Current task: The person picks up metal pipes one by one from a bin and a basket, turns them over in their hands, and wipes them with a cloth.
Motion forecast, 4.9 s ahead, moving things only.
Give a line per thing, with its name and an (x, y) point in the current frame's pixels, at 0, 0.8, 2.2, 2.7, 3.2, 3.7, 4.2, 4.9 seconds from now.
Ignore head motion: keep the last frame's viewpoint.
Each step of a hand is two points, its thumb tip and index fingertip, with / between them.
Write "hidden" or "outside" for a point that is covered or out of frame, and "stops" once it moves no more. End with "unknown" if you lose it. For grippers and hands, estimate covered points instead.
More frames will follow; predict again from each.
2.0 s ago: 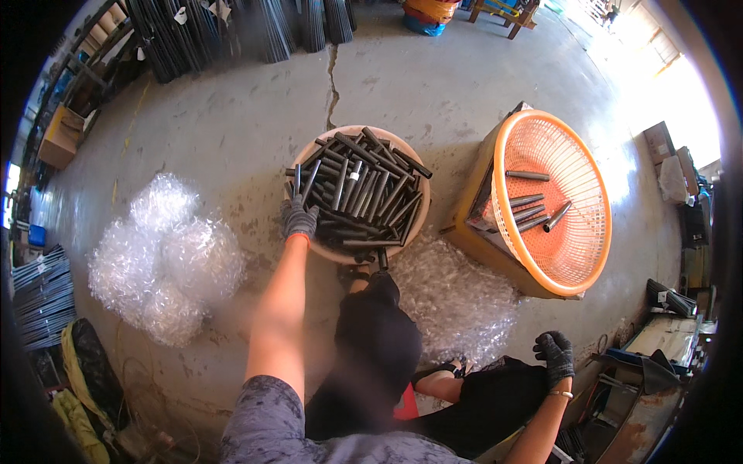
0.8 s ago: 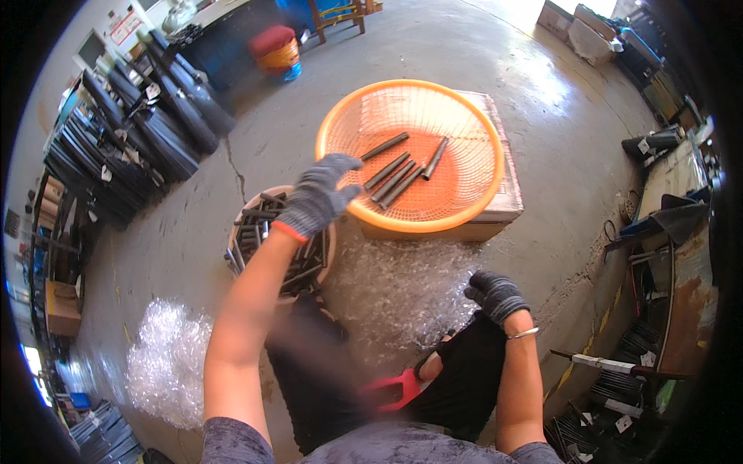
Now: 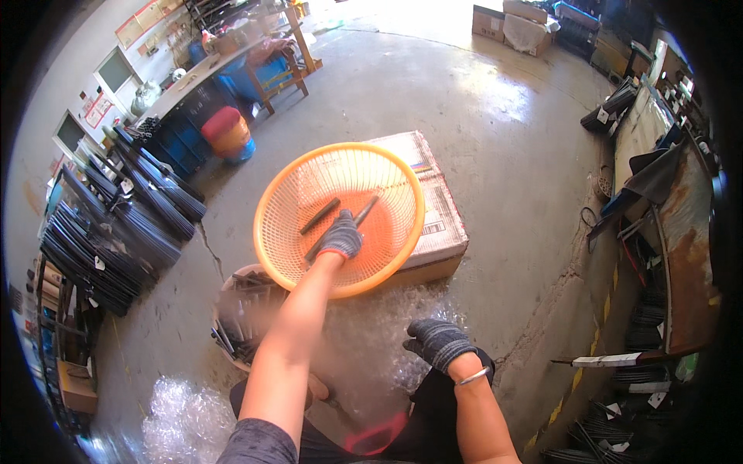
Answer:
dark tapered pipe: (362, 215) (341, 399) (311, 413) (296, 420) (281, 427) (287, 427) (286, 426) (306, 420)
left hand: (358, 233)/(348, 217) (352, 408)/(346, 387) (327, 406)/(324, 380) (276, 413)/(290, 399) (292, 417)/(302, 405) (298, 423)/(309, 407) (299, 421)/(310, 407) (314, 421)/(324, 404)
right hand: (410, 344)/(416, 334) (340, 373)/(331, 365) (328, 414)/(318, 385) (449, 303)/(452, 296) (403, 328)/(403, 322) (402, 330)/(401, 320) (400, 334)/(400, 321) (338, 407)/(323, 390)

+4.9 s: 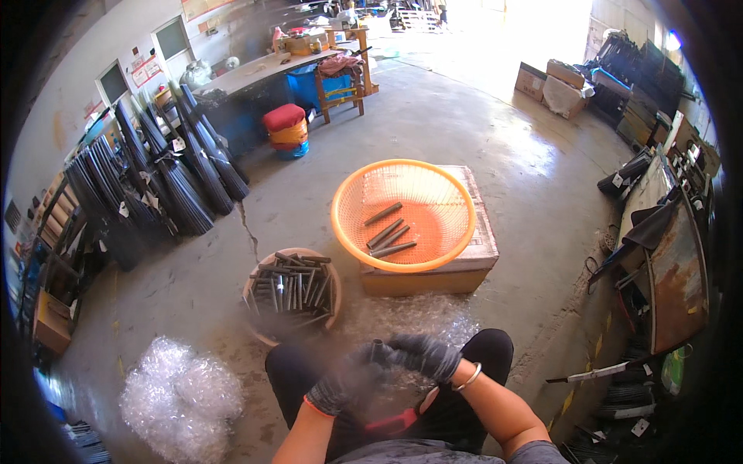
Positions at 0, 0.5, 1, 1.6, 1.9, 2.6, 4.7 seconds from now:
dark tapered pipe: (371, 367) (377, 361) (375, 361) (365, 362) (373, 356) (382, 357) (374, 346)
right hand: (395, 362)/(385, 344) (412, 349)/(405, 333) (432, 330)/(429, 321) (447, 312)/(446, 290) (426, 331)/(420, 326) (414, 345)/(401, 326) (449, 297)/(442, 290)

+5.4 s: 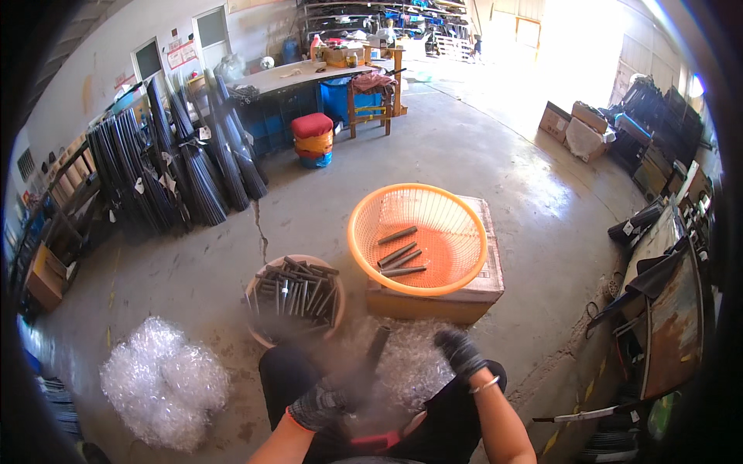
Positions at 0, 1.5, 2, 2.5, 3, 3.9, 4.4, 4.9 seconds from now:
dark tapered pipe: (373, 356) (354, 355) (360, 352) (360, 352) (368, 352) (365, 357) (312, 374) (339, 382)
left hand: (357, 390)/(371, 375) (346, 392)/(359, 377) (353, 396)/(364, 378) (358, 396)/(367, 379) (358, 395)/(367, 377) (360, 400)/(368, 380) (319, 398)/(329, 380) (346, 401)/(352, 386)
right hand: (437, 347)/(429, 338) (434, 338)/(430, 329) (423, 342)/(419, 333) (404, 360)/(393, 347) (397, 378)/(386, 365) (390, 394)/(386, 354) (501, 327)/(506, 319) (396, 388)/(389, 378)

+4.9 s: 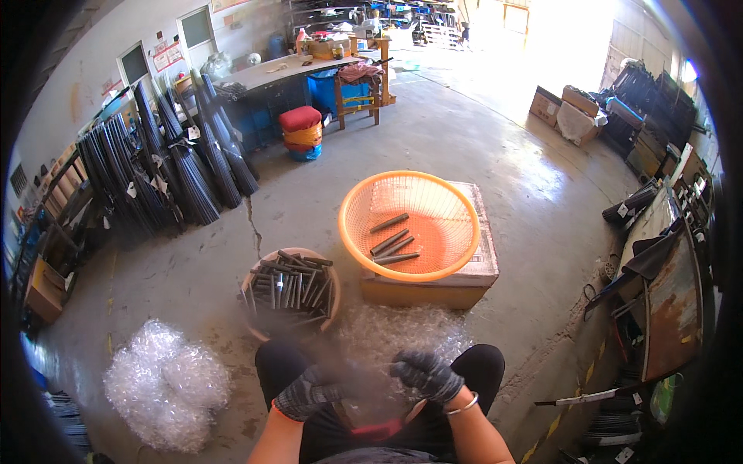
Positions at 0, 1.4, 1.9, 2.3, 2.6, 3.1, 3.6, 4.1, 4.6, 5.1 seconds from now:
dark tapered pipe: (339, 371) (243, 338) (362, 357) (234, 331) (236, 334) (273, 333) (268, 340) (243, 317) (244, 337) (263, 320)
left hand: (346, 390)/(353, 374) (256, 342)/(262, 329) (388, 382)/(387, 358) (246, 338)/(251, 321) (268, 336)/(266, 330) (311, 346)/(307, 331) (296, 345)/(290, 336) (255, 323)/(261, 306) (259, 347)/(257, 344) (273, 328)/(267, 329)
right hand: (397, 375)/(390, 365) (455, 340)/(452, 344) (389, 380)/(398, 338) (440, 351)/(440, 343) (488, 338)/(500, 321) (420, 351)/(418, 354) (453, 339)/(472, 314) (423, 362)/(424, 341) (419, 363)/(421, 350) (426, 367)/(428, 354)

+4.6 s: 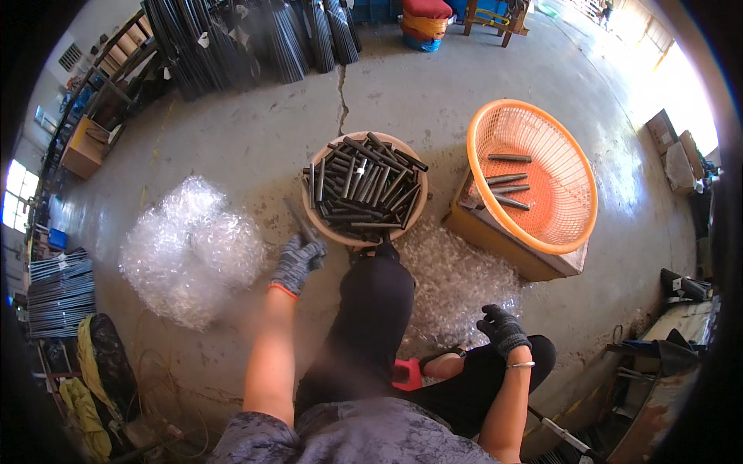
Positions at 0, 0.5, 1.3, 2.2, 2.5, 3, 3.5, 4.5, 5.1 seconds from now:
dark tapered pipe: (303, 224) (327, 205) (329, 182) (340, 177) stops
dark tapered pipe: (511, 203) (511, 203) (511, 203) (511, 203) (517, 208) (521, 281) (472, 330) (485, 324) (438, 329)
left hand: (319, 243)/(316, 237) (335, 217)/(327, 214) (329, 212)/(320, 199) (505, 198)/(519, 193) (511, 207)/(514, 193) (505, 286)/(512, 272) (466, 342)/(476, 322) (487, 332)/(495, 292) (444, 303)/(453, 297)
right hand: (479, 325)/(486, 311) (481, 331)/(487, 316) (479, 330)/(484, 318) (470, 322)/(475, 308) (472, 318)/(478, 301) (508, 310)/(540, 283) (479, 321)/(479, 309) (486, 330)/(491, 300) (546, 302)/(551, 287)

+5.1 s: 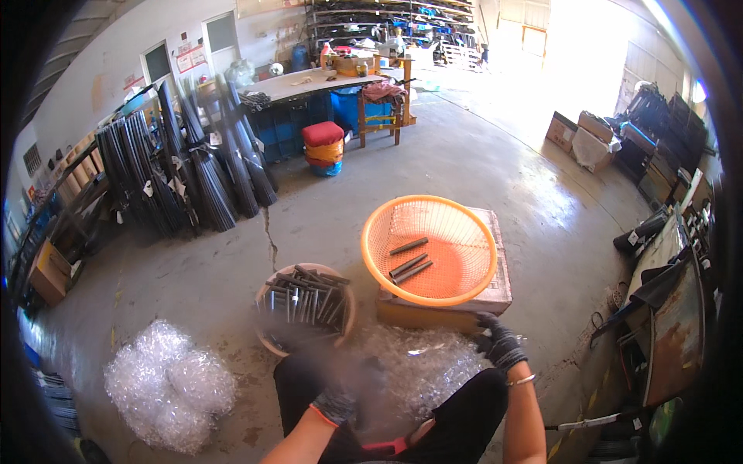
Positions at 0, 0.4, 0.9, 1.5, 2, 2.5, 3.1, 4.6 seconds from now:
dark tapered pipe: (367, 385) (360, 383) (370, 384) (388, 389) (388, 390) (386, 385) (371, 387) (390, 390)
left hand: (373, 370)/(380, 364) (367, 377)/(375, 368) (377, 381)/(386, 371) (396, 383)/(403, 375) (398, 382)/(404, 376) (393, 384)/(401, 374) (380, 386)/(391, 376) (394, 390)/(405, 378)
right hand: (476, 340)/(476, 327) (456, 351)/(456, 343) (460, 351)/(463, 347) (422, 371)/(411, 360) (411, 387)/(405, 374) (425, 372)/(420, 371) (461, 353)/(451, 344) (416, 383)/(410, 375)

